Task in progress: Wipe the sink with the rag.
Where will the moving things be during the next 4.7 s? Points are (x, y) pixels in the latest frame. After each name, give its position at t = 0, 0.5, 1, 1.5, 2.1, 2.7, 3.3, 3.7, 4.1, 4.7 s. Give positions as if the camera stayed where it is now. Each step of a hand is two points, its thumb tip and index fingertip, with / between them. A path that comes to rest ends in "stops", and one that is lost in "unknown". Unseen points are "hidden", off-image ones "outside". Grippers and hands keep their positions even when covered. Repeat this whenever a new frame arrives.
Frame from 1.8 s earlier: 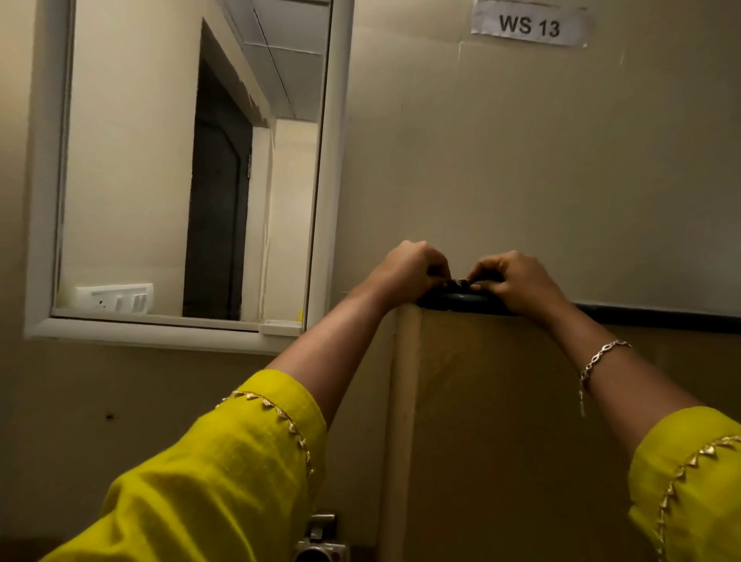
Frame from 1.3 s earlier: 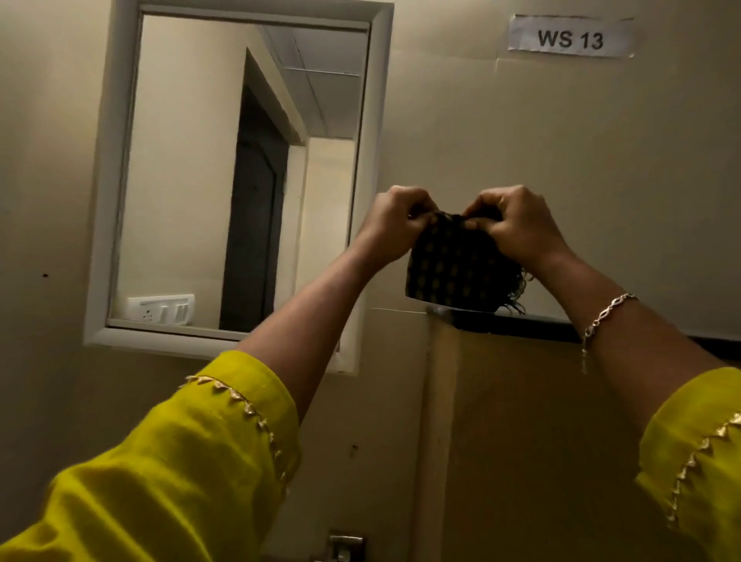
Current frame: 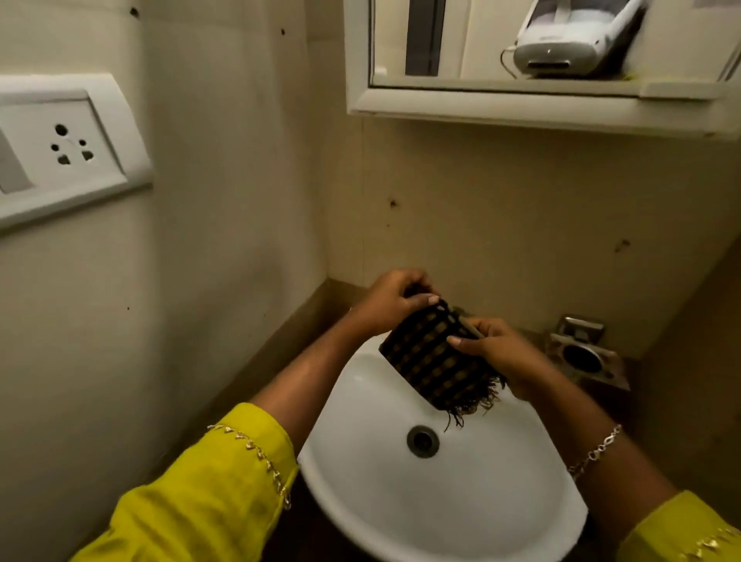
dark checkered rag: (441, 359) (392, 434) (392, 375) (410, 350) (412, 352) (392, 336) (354, 326) (335, 347) (394, 344) (385, 339)
left hand: (434, 298)/(437, 299) (329, 394)/(307, 358) (319, 401)/(301, 367) (319, 398)/(301, 365) (318, 397)/(301, 365) (317, 397)/(303, 365) (318, 399)/(303, 365) (318, 398)/(296, 369) stops
right hand: (449, 335)/(443, 338) (398, 414)/(393, 413) (394, 358)/(388, 358) (387, 380)/(402, 346) (385, 355)/(402, 363) (370, 339)/(381, 339) (335, 340)/(332, 320) (312, 360)/(316, 356) (375, 360)/(384, 331) (364, 343)/(374, 333)

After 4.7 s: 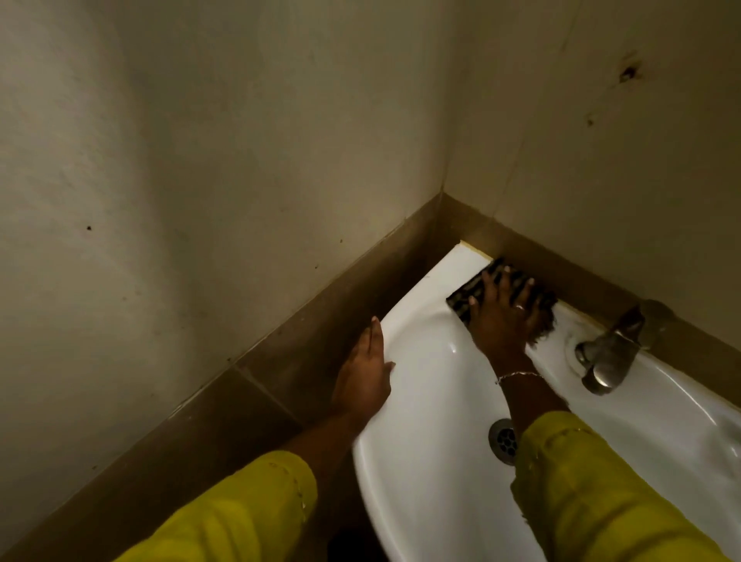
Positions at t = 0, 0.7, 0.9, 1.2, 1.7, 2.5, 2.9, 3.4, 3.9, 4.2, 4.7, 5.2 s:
dark checkered rag: (501, 299) (413, 311) (404, 322) (388, 345) (374, 399) (434, 559) outside outside outside outside outside outside
left hand: (391, 354)/(371, 311) (380, 336)/(362, 315) (360, 340)/(361, 323) (345, 345)/(358, 346) (337, 380)/(359, 376) (422, 525)/(411, 462) outside/(455, 500) outside/(479, 529) outside/(486, 548) outside/(478, 538) outside/(510, 559) outside/(522, 533)
right hand: (470, 299)/(487, 285) (379, 316)/(378, 302) (363, 332)/(366, 317) (347, 345)/(358, 333) (341, 398)/(362, 359) outside/(400, 499) outside outside outside outside outside outside

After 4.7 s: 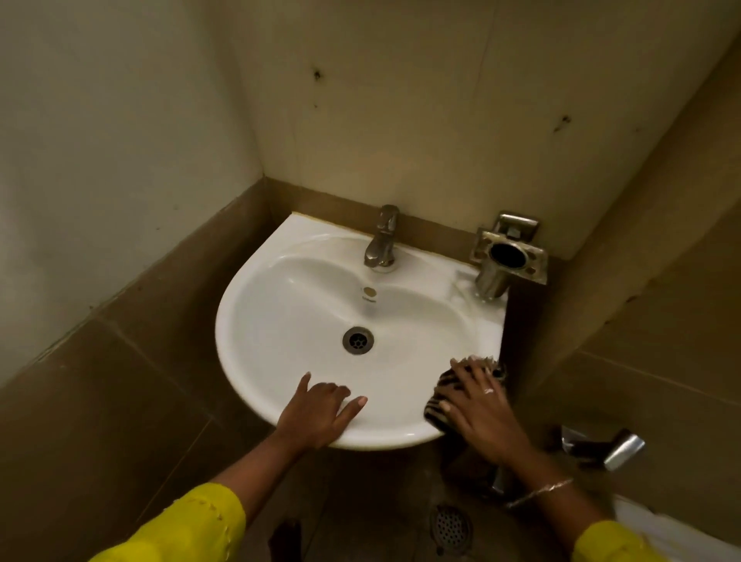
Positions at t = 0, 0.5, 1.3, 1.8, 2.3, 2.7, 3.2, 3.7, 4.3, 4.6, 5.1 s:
dark checkered rag: (465, 394) (476, 341) (470, 296) (456, 282) (418, 268) (374, 281) (342, 249) (270, 274) (249, 331) (288, 373) (338, 408)
left hand: (363, 402)/(350, 388) (372, 386)/(357, 371) (350, 354)/(328, 357) (320, 338)/(305, 342) (298, 328)/(288, 334) (283, 320)/(276, 329) (268, 313)/(256, 309) (264, 312)/(244, 304) (265, 313)/(246, 301) (274, 320)/(273, 311) (285, 327)/(277, 330)
right hand: (438, 394)/(436, 400) (463, 347)/(477, 312) (457, 294)/(474, 278) (442, 277)/(470, 266) (396, 276)/(410, 273) (349, 316)/(358, 281) (316, 264)/(322, 232) (247, 287)/(248, 259) (240, 358)/(240, 338) (265, 386)/(260, 365) (327, 418)/(313, 396)

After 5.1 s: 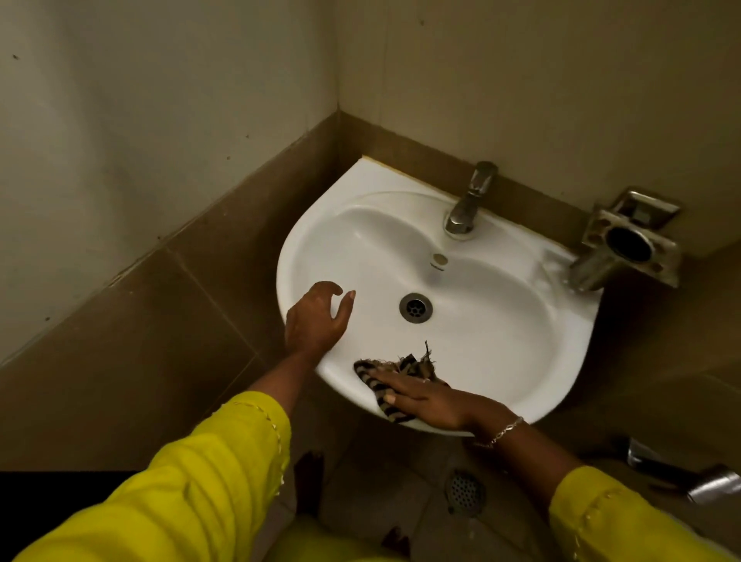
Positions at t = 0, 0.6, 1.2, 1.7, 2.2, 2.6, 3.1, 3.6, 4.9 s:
dark checkered rag: (399, 385) (536, 348) (467, 271) (483, 278) (519, 342) (416, 373) (324, 282) (361, 240) (352, 313)
left hand: (353, 289)/(340, 290) (349, 290)/(340, 299) (352, 290)/(341, 305) (351, 291)/(339, 309) (344, 285)/(338, 301) (342, 282)/(341, 289) (345, 280)/(330, 266) (342, 277)/(329, 264) (341, 274)/(328, 269)
right hand: (388, 394)/(373, 366) (517, 367)/(503, 370) (491, 281)/(455, 286) (520, 304)/(481, 298) (514, 371)/(483, 349) (404, 388)/(389, 355) (300, 310)/(309, 295) (355, 280)/(351, 244) (339, 331)/(330, 314)

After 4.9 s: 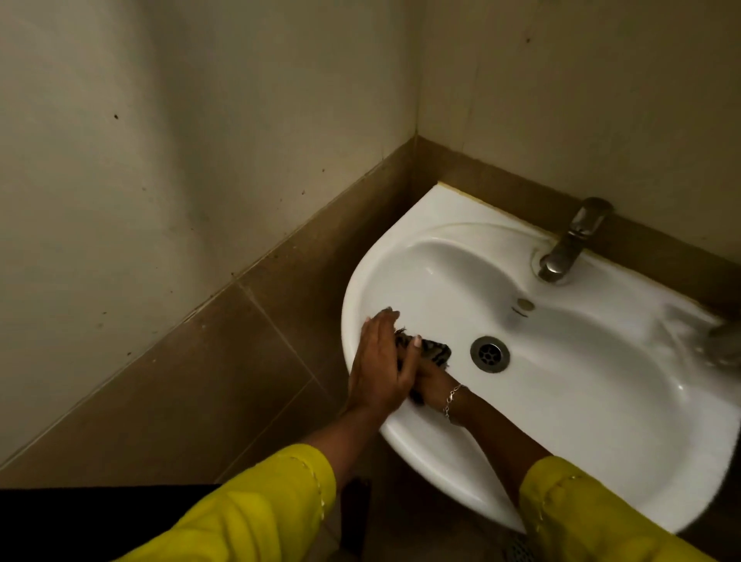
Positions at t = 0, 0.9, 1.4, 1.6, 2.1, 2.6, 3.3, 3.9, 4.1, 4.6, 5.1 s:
dark checkered rag: (419, 359) (596, 408) (538, 317) (510, 295) (567, 370) (480, 425) (428, 301) (442, 332) (434, 358) (512, 426) (512, 357)
left hand: (415, 328)/(397, 313) (416, 336)/(401, 326) (416, 334)/(402, 326) (416, 335)/(402, 328) (416, 336)/(401, 327) (414, 335)/(402, 328) (416, 329)/(408, 322) (415, 328)/(402, 324) (413, 335)/(402, 329) (418, 337)/(404, 328) (410, 337)/(399, 332)
right hand: (404, 378)/(394, 356) (609, 449)/(565, 412) (553, 329)/(529, 314) (560, 353)/(528, 326) (555, 389)/(532, 364) (476, 444)/(448, 409) (411, 320)/(408, 287) (415, 342)/(426, 312) (404, 386)/(407, 341) (494, 452)/(470, 419) (501, 369)/(490, 334)

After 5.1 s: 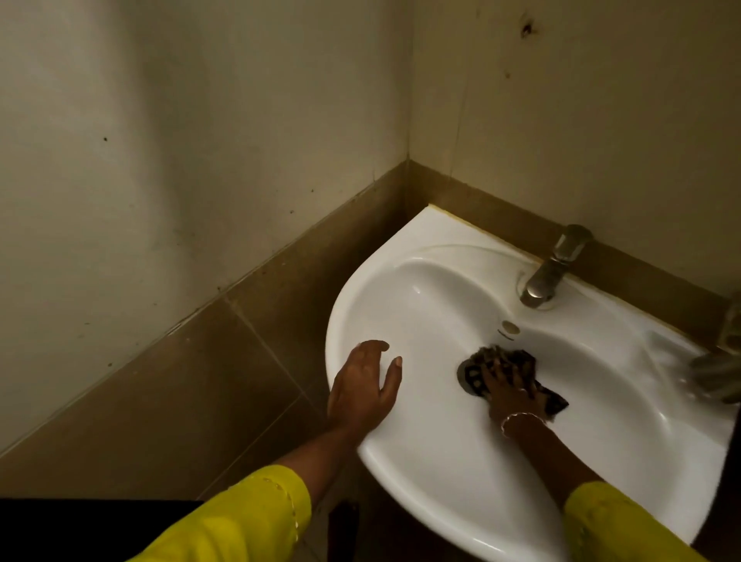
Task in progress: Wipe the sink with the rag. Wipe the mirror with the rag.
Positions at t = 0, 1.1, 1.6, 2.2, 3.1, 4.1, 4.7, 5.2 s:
dark checkered rag: (509, 380) (505, 413) (487, 331) (511, 352) (617, 304) hidden hidden hidden
left hand: (401, 355)/(392, 348) (409, 355)/(398, 346) (407, 354)/(397, 346) (408, 355)/(399, 347) (493, 198)/(508, 187) unknown
right hand: (498, 392)/(488, 354) (495, 398)/(479, 392) (525, 384)/(507, 349) (550, 418)/(523, 381) (702, 328)/(622, 276) unknown

